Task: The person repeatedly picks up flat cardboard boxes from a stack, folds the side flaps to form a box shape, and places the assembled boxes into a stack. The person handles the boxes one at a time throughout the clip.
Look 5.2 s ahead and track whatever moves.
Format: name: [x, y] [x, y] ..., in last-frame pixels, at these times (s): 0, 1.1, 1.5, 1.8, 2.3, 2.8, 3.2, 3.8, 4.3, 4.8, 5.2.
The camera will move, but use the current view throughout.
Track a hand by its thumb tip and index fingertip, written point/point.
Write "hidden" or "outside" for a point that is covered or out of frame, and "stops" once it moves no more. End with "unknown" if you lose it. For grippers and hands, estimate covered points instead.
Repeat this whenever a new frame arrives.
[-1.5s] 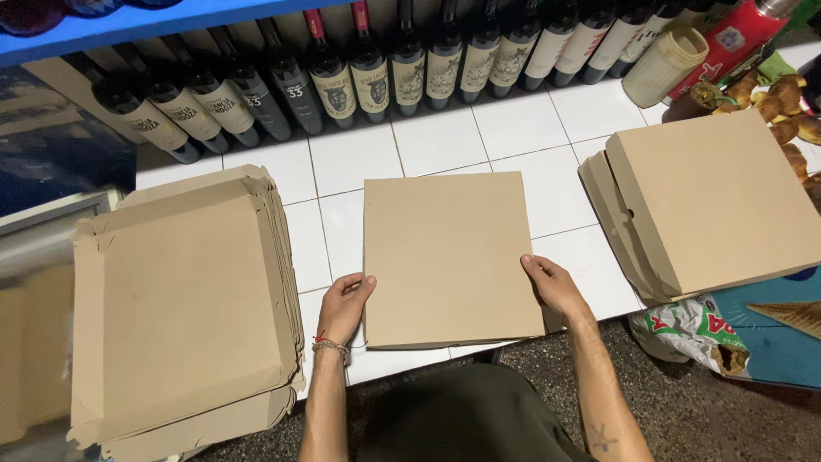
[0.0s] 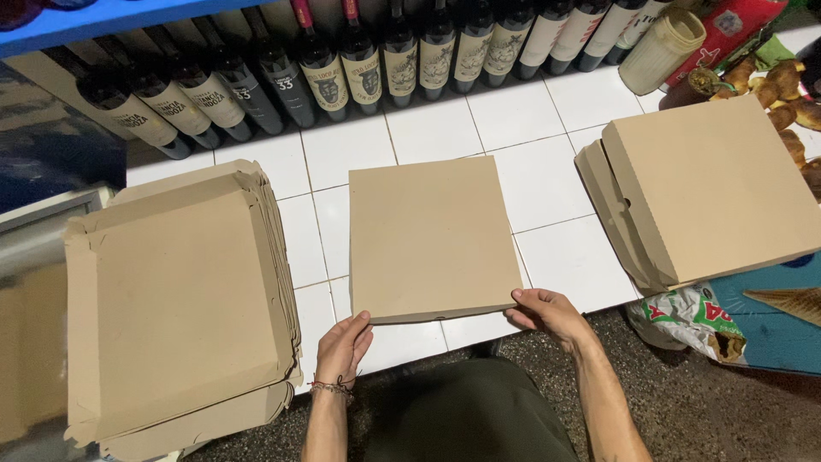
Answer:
closed cardboard pizza box: [431, 239] [428, 234] [428, 234] [425, 236] [436, 250] [481, 227] [617, 208] [702, 210] [704, 199] [687, 217] [668, 225]
left hand: [366, 315]/[361, 316] [368, 306]/[365, 320] [368, 310]/[358, 316] [370, 303]/[355, 301] [370, 297]/[366, 299] [413, 234]/[416, 232] [550, 216]/[527, 226] [655, 198]/[622, 196] [671, 184]/[636, 179] [735, 79]/[726, 66] [707, 75]/[720, 80]
right hand: [515, 295]/[514, 297] [512, 282]/[513, 292] [513, 290]/[518, 293] [505, 281]/[510, 282] [523, 276]/[517, 278] [569, 290]/[585, 301] [711, 274]/[716, 276] [810, 274]/[793, 274] [809, 264]/[797, 271] [803, 259]/[799, 270] [780, 277]/[782, 264]

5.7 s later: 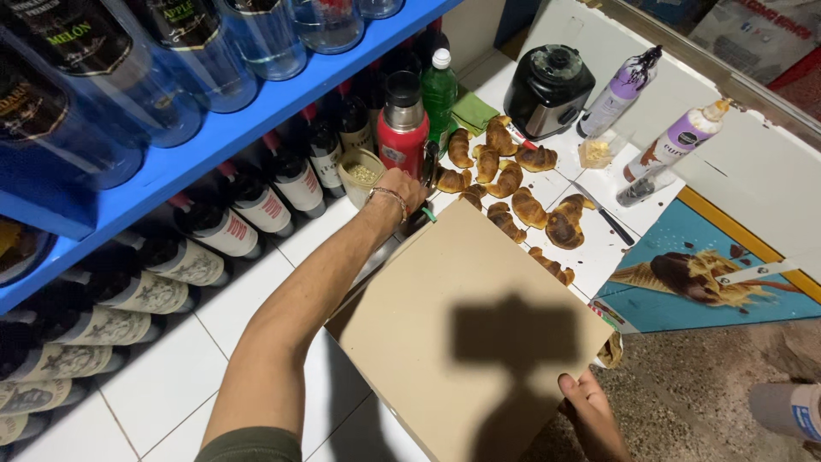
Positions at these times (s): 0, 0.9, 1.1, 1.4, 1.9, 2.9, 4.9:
mate cup with green straw: [417, 205] [446, 187] [511, 192] [572, 170] [569, 178] [558, 182] [558, 182]
beige plastic yerba jar: [362, 177] [362, 177] [362, 177] [362, 177] [362, 177] [362, 177] [634, 241]
left hand: [409, 197]/[418, 198] [428, 202]/[445, 156] [490, 211]/[507, 161] [530, 186]/[541, 153] [428, 214]/[416, 194] [340, 375]/[336, 360] unknown
right hand: [566, 379]/[561, 360] [498, 273]/[524, 230] [485, 222]/[516, 179] [536, 197]/[575, 166] [547, 182]/[577, 172] [611, 305]/[599, 294] [645, 252]/[662, 251]

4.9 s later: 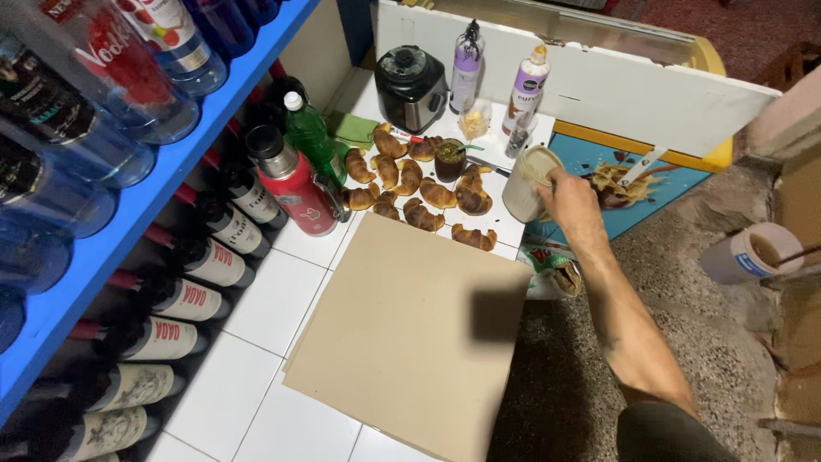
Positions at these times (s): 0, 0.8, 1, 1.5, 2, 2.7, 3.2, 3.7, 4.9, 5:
closed cardboard pizza box: [410, 331] [410, 331] [421, 329] [345, 335] [301, 321] [290, 310] stops
stack of assembled pizza boxes: [403, 336] [403, 336] [417, 340] [356, 341] [325, 321] [328, 282] stops
beige plastic yerba jar: [531, 184] [512, 167] [512, 167] [512, 167] [512, 167] [512, 167] hidden hidden hidden hidden
right hand: [533, 191]/[546, 184] [526, 226]/[527, 234] [526, 282]/[521, 289] [439, 296]/[439, 297] [387, 298]/[391, 288] outside outside outside outside outside

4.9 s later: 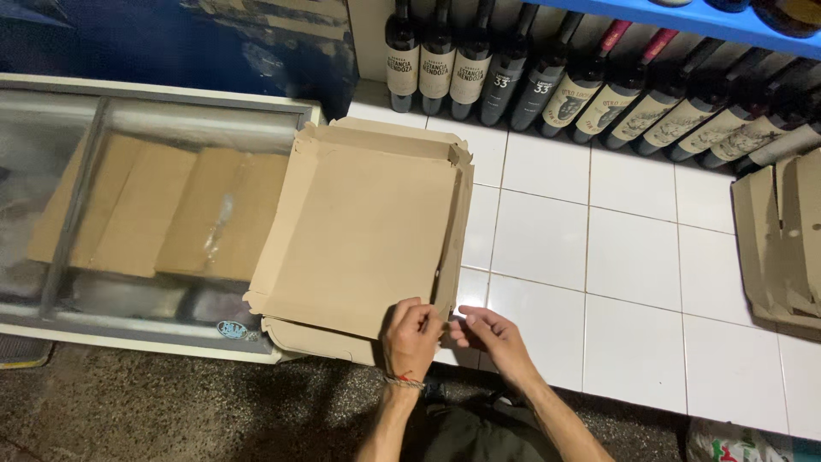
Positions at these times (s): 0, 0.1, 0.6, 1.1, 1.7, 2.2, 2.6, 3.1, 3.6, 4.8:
cardboard box sheet with flaps: [362, 234] [365, 241] [425, 257] [566, 268] [640, 273] [657, 272] [659, 273] [659, 272] [651, 270] [652, 266]
left hand: [436, 313]/[433, 313] [447, 318]/[443, 317] [513, 368]/[503, 363] [517, 360]/[512, 346] [530, 336]/[542, 312] [529, 324]/[534, 317] [562, 342]/[555, 336] [560, 327]/[564, 320] stops
right hand: [466, 320]/[456, 308] [468, 313]/[455, 305] [501, 305]/[507, 314] [629, 332]/[625, 333] [721, 330]/[722, 321] [610, 363]/[600, 344] [568, 375]/[567, 359] [588, 363]/[585, 361] [589, 363]/[596, 368] [590, 354]/[590, 351]

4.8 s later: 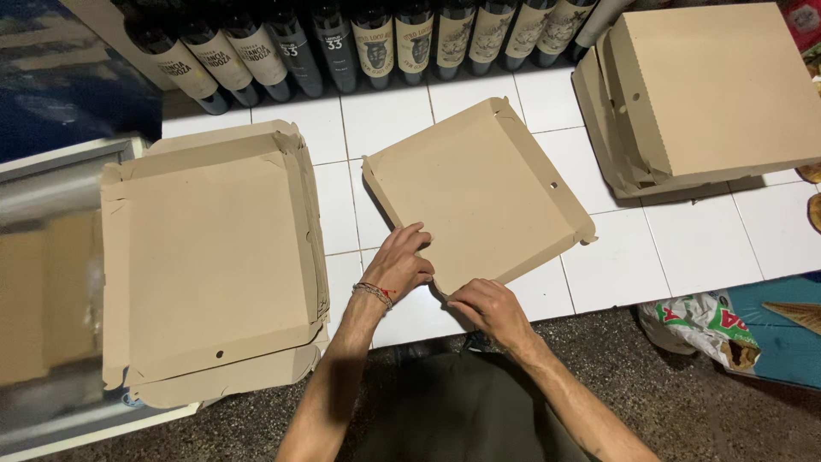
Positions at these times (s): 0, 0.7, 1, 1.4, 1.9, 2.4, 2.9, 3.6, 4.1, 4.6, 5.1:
cardboard box sheet with flaps: [475, 200] [463, 197] [457, 200] [467, 202] [461, 204] [460, 200] [461, 198] [457, 198] [460, 198] [464, 220] [451, 200]
left hand: [431, 282]/[432, 275] [426, 287]/[429, 282] [407, 284]/[413, 279] [414, 266]/[422, 250] [497, 306]/[494, 282] [508, 282]/[495, 284] [508, 282]/[502, 281] [510, 285]/[504, 284] [442, 259]/[438, 254] [402, 247]/[382, 224] [403, 260]/[389, 237]
right hand: [452, 303]/[453, 300] [456, 303]/[467, 300] [469, 298]/[466, 287] [457, 290]/[454, 286] [573, 284]/[553, 266] [548, 284]/[547, 279] [553, 276]/[553, 274] [539, 280]/[541, 275] [541, 259]/[552, 242] [545, 259]/[554, 245] [544, 220]/[552, 219]

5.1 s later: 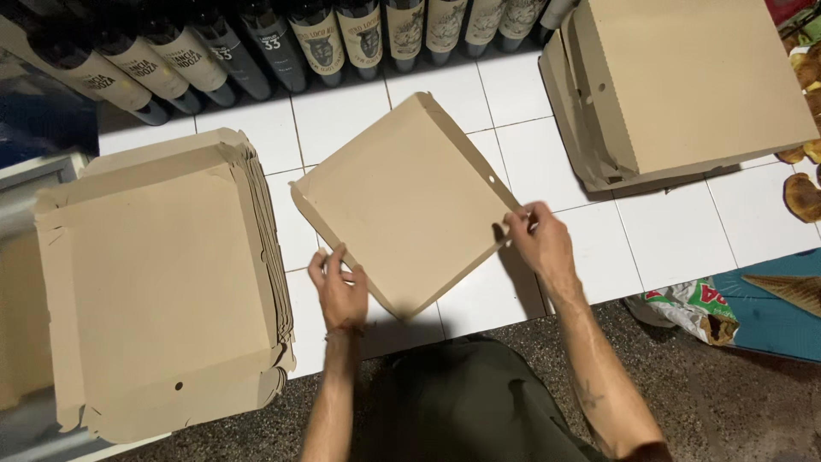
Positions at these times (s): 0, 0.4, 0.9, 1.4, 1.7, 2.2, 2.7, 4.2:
cardboard box sheet with flaps: [409, 205] [427, 196] [432, 228] [430, 224] [433, 222] [429, 203] [435, 197] [431, 180]
left hand: [362, 272]/[347, 248] [452, 320]/[449, 303] [375, 286]/[372, 278] [371, 284]/[368, 275] [336, 259]/[330, 251] [350, 285]/[352, 262] [378, 285]/[381, 281] [417, 273]/[411, 273]
right hand: [506, 222]/[516, 220] [482, 267]/[503, 264] [489, 265]/[501, 283] [507, 243]/[530, 232] [498, 280]/[520, 266] [510, 251]/[524, 222] [418, 329]/[425, 289] [434, 291]/[439, 290]

